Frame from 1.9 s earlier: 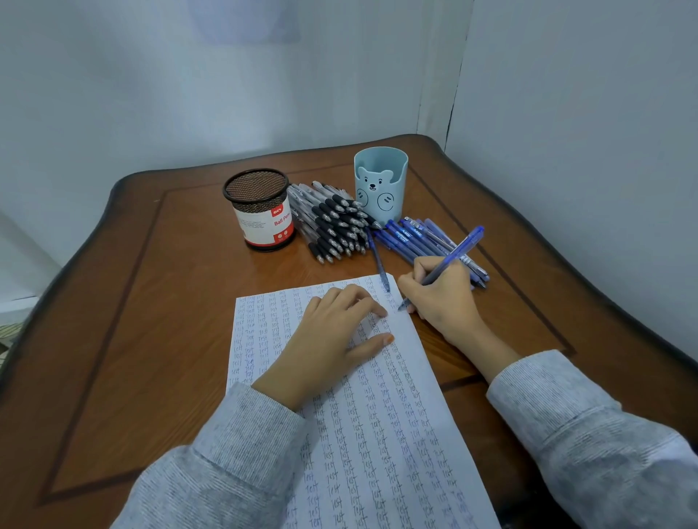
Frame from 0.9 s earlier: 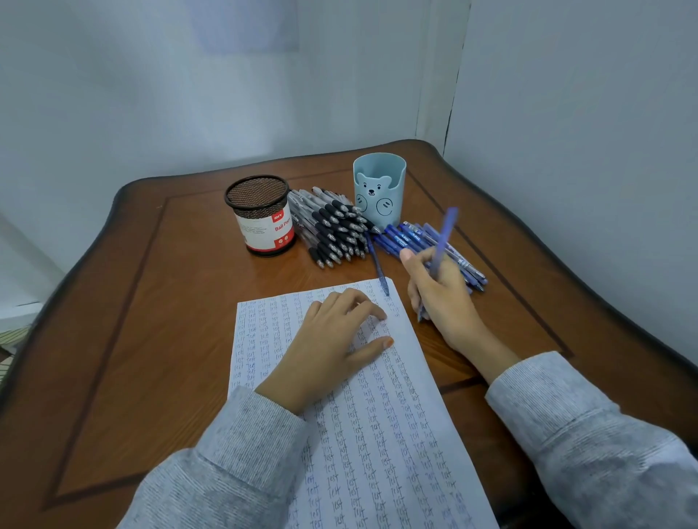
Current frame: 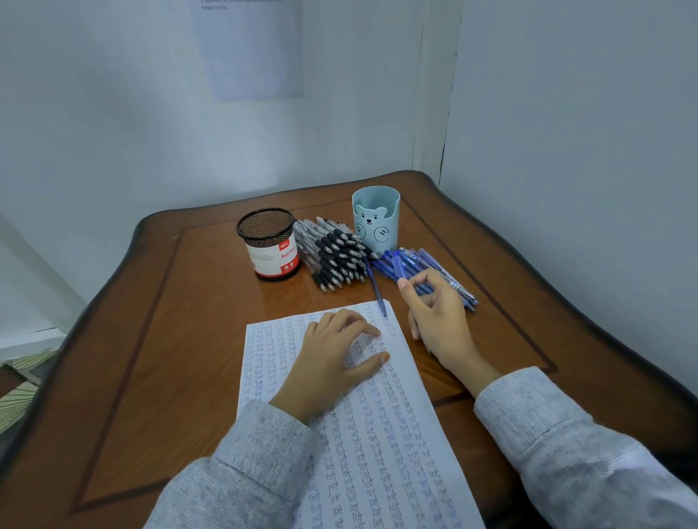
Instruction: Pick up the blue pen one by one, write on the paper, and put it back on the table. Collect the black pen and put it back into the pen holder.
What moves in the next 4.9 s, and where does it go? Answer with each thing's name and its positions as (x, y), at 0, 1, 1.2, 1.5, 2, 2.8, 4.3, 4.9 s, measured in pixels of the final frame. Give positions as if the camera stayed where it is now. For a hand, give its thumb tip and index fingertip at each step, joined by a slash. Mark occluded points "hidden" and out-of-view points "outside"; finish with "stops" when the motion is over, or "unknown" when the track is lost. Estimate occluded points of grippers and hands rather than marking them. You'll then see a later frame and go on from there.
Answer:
black mesh pen holder with label: (270, 245) (270, 245) (270, 245) (270, 245) (269, 244) (245, 282) (197, 299) (188, 290)
black ballpoint pen: hidden hidden hidden hidden hidden hidden (258, 241) (255, 220)
left hand: (389, 353)/(382, 331) (394, 336)/(381, 315) (366, 325)/(367, 310) (300, 297)/(289, 280) (286, 254)/(241, 227) (274, 291)/(223, 258) (234, 306)/(177, 274) (233, 306)/(166, 270)
right hand: (403, 278)/(406, 290) (423, 272)/(432, 262) (413, 273)/(412, 265) (328, 314)/(331, 299) (314, 326)/(315, 300) (322, 326)/(318, 304) (255, 233)/(252, 235) (252, 217)/(256, 216)

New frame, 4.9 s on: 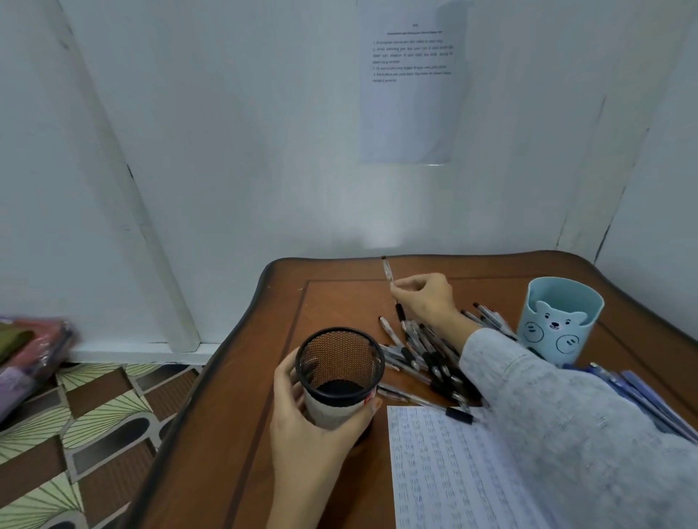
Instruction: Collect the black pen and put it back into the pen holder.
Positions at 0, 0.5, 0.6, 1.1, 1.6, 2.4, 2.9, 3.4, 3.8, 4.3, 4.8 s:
black mesh pen holder with label: (339, 381) (341, 385) (340, 385) (332, 383) (336, 385) (332, 384) (384, 404) (476, 453) (488, 465) (480, 462) (449, 460)
bunch of black pens: hidden (421, 364) (421, 364) (411, 361) (421, 376) (410, 365) (459, 261) (494, 302) (519, 361) (501, 390) (470, 397)
left hand: (385, 411)/(319, 350) (383, 411)/(314, 342) (383, 410)/(312, 342) (376, 407)/(306, 343) (378, 406)/(307, 342) (373, 407)/(303, 344) (426, 437)/(351, 350) (539, 494)/(445, 367) (548, 502)/(454, 373) (538, 498)/(441, 367) (500, 472)/(412, 371)
right hand: (391, 287)/(394, 286) (429, 338)/(427, 334) (431, 339)/(433, 349) (396, 353)/(404, 345) (440, 374)/(426, 332) (405, 381)/(403, 341) (442, 278)/(465, 170) (447, 316)/(511, 231) (452, 353)/(484, 324) (510, 288)/(489, 312) (459, 437)/(480, 276)

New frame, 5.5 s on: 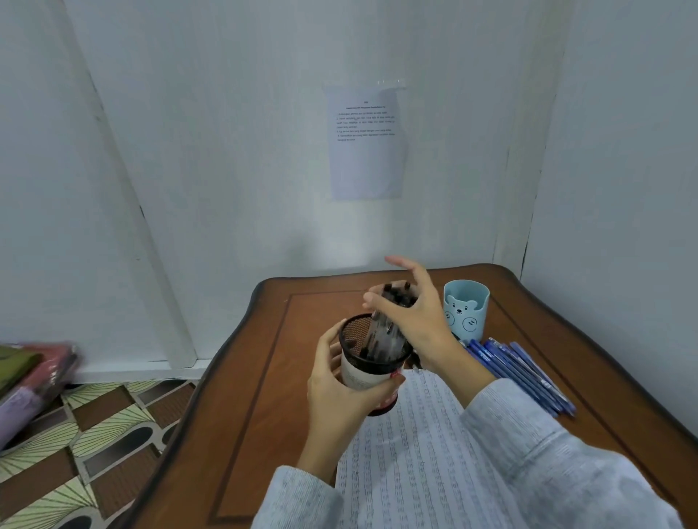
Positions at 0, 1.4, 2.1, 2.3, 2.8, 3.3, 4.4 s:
black mesh pen holder with label: (373, 363) (339, 338) (333, 337) (330, 336) (333, 341) (375, 365) (365, 358)
bunch of black pens: (388, 324) (351, 308) (345, 308) (341, 308) (342, 310) hidden hidden
bunch of black pens: hidden (405, 335) (396, 331) (394, 327) (409, 288) (387, 277) (381, 292)
left hand: (406, 386)/(355, 323) (368, 351)/(321, 308) (362, 350)/(314, 309) (359, 349)/(311, 309) (363, 350)/(313, 313) (406, 369)/(356, 324) (403, 369)/(347, 321)
right hand: (363, 295)/(380, 261) (381, 339)/(403, 310) (386, 347)/(392, 304) (388, 341)/(392, 291) (386, 282)/(403, 255) (363, 270)/(401, 230) (358, 289)/(406, 236)

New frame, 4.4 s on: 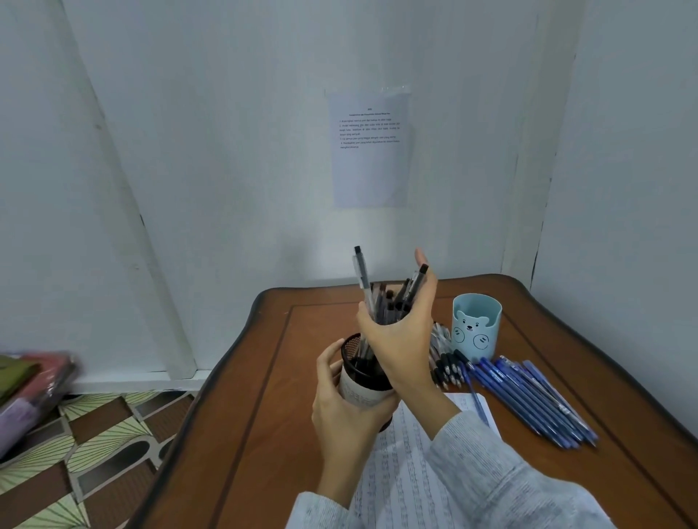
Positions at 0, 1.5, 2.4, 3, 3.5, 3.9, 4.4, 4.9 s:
black mesh pen holder with label: (369, 383) (366, 392) (385, 400) (355, 374) stops
bunch of black pens: (386, 311) (373, 334) (381, 339) (351, 321) (356, 323) (357, 324) (349, 323) (351, 326)
bunch of black pens: (447, 358) (447, 358) (447, 358) (447, 358) (427, 350) (424, 352) (408, 337) (415, 278)
left hand: (410, 396)/(349, 342) (406, 405)/(347, 349) (423, 416)/(368, 352) (383, 377)/(330, 329) stops
right hand: (361, 307)/(413, 251) (332, 340)/(384, 266) (353, 328)/(359, 318) (420, 287)/(413, 290) (395, 356)/(437, 317) (402, 354)/(434, 320) (400, 345)/(402, 296) (394, 267)/(423, 236)

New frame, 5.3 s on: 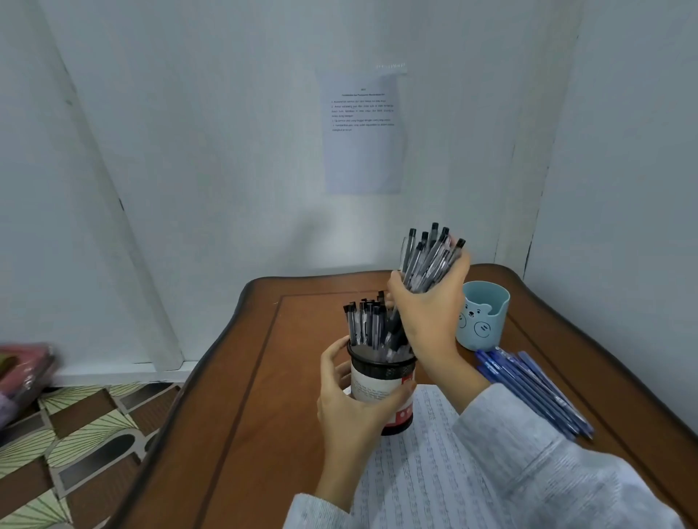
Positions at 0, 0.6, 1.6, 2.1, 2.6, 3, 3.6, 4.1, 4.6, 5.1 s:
black mesh pen holder with label: (383, 387) (380, 389) (391, 392) (391, 396) (386, 389) (376, 391) (367, 371) (367, 358) (366, 352) (351, 352)
bunch of black pens: (422, 281) (409, 304) (428, 300) (423, 310) (408, 318) (393, 323) (376, 309) (373, 291) (370, 288) (354, 306)
left hand: (420, 392)/(357, 335) (420, 394)/(355, 337) (430, 405)/(371, 340) (434, 413)/(374, 344) (425, 398)/(364, 334) (417, 405)/(360, 336) (405, 381)/(344, 316) (405, 372)/(344, 308) (397, 360)/(340, 302) (376, 355)/(326, 310)
right hand: (392, 274)/(436, 246) (360, 299)/(388, 272) (381, 284)/(419, 251) (367, 327)/(416, 272) (357, 307)/(389, 270) (341, 336)/(366, 285) (326, 316)/(369, 245) (336, 287)/(359, 242) (332, 294)/(366, 261) (384, 303)/(379, 291)

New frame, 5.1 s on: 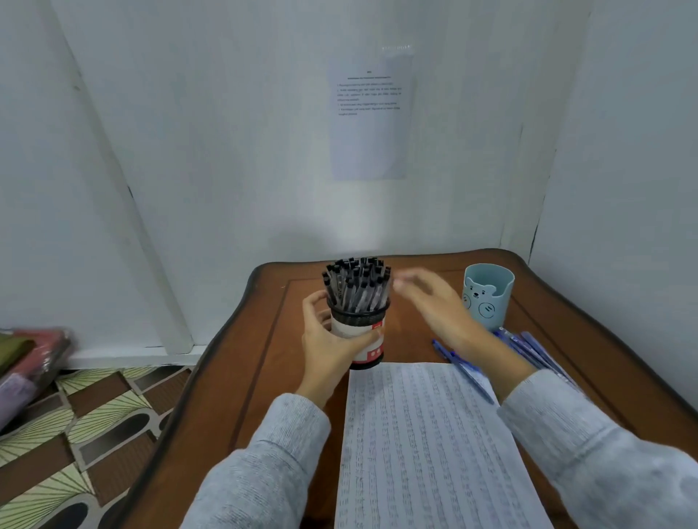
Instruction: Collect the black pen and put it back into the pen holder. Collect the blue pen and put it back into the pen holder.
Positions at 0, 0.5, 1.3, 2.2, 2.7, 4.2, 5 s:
light blue bear pen holder: (486, 296) (486, 296) (486, 296) (486, 296) (483, 286) (447, 340) (457, 352)
bunch of blue pens: (536, 358) (536, 358) (536, 358) (536, 358) (536, 358) (527, 318) (487, 265)
left hand: (383, 333)/(335, 290) (379, 332)/(332, 294) (373, 348)/(328, 304) (507, 311)/(455, 277) (506, 303)/(468, 271) (474, 363)/(429, 298) (487, 385)/(440, 308)
right hand: (391, 282)/(386, 271) (403, 419)/(400, 374) (412, 407)/(407, 373) (570, 378)/(560, 347) (567, 374)/(558, 349) (508, 333)/(520, 302) (441, 264)/(469, 253)

